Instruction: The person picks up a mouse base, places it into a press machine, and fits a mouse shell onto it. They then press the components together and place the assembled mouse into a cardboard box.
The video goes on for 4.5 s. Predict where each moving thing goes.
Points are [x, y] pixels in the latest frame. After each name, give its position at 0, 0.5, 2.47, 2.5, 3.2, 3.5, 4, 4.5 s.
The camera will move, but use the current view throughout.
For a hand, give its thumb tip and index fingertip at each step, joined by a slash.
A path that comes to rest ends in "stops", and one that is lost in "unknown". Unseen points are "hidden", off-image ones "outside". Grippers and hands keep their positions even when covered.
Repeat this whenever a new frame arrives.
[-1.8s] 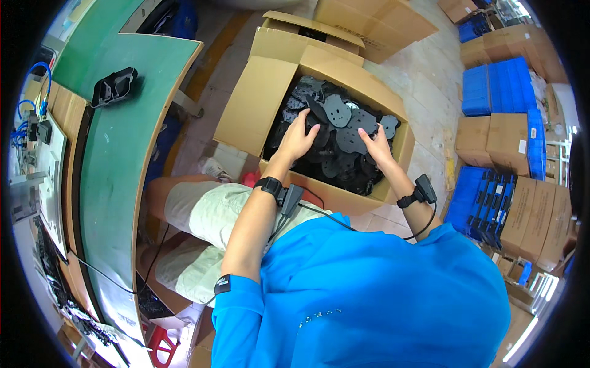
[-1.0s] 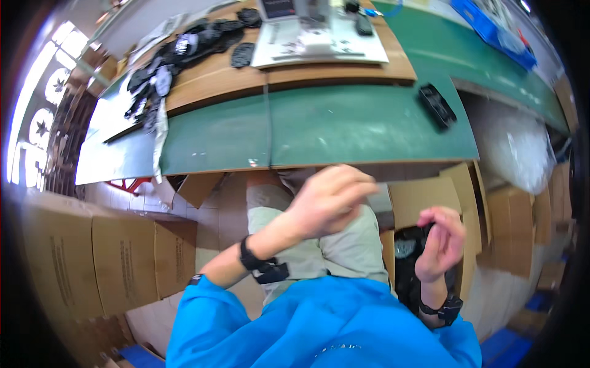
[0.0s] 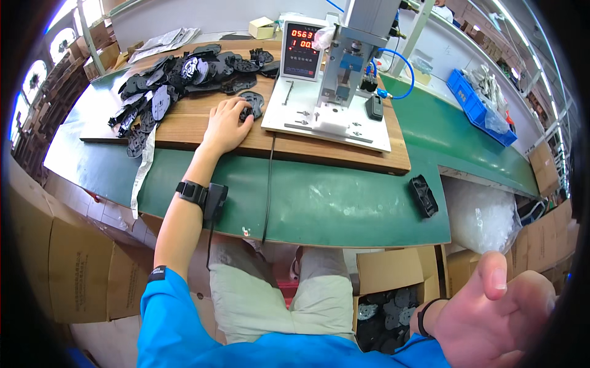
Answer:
black oval mouse base: [250, 105] [255, 105] [247, 122] [248, 122] [339, 116] [337, 118] stops
left hand: [250, 118]/[247, 107] [255, 120]/[253, 109] [230, 107]/[234, 100] [225, 106]/[230, 97] [227, 105]/[231, 102] [228, 107]/[231, 104] [231, 113]/[234, 109] [237, 113]/[242, 108]

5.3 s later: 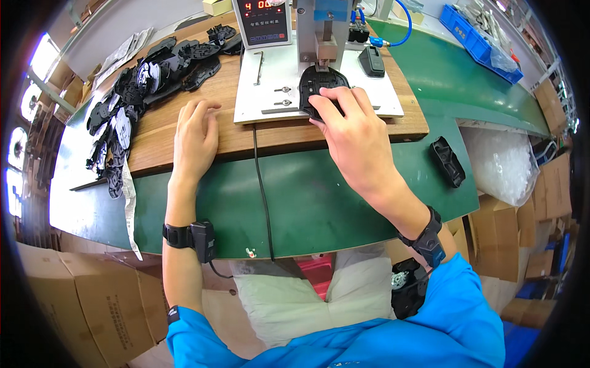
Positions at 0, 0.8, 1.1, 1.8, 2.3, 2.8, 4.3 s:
black oval mouse base: [322, 91] [320, 92] [312, 89] [261, 139] [258, 156] [259, 155] [296, 278]
black oval mouse base: [201, 73] [201, 73] [201, 73] [201, 73] [201, 73] [201, 73] [212, 89]
left hand: [210, 116]/[214, 107] [215, 117]/[220, 106] [213, 110]/[216, 101] [241, 119]/[243, 110] [243, 98]/[235, 70] [211, 105]/[197, 84] [202, 105]/[182, 86]
right hand: [320, 119]/[319, 105] [319, 122]/[317, 106] [309, 118]/[306, 98] [282, 166]/[271, 161] [276, 178]/[263, 170] [280, 181]/[264, 169] [328, 281]/[316, 283]

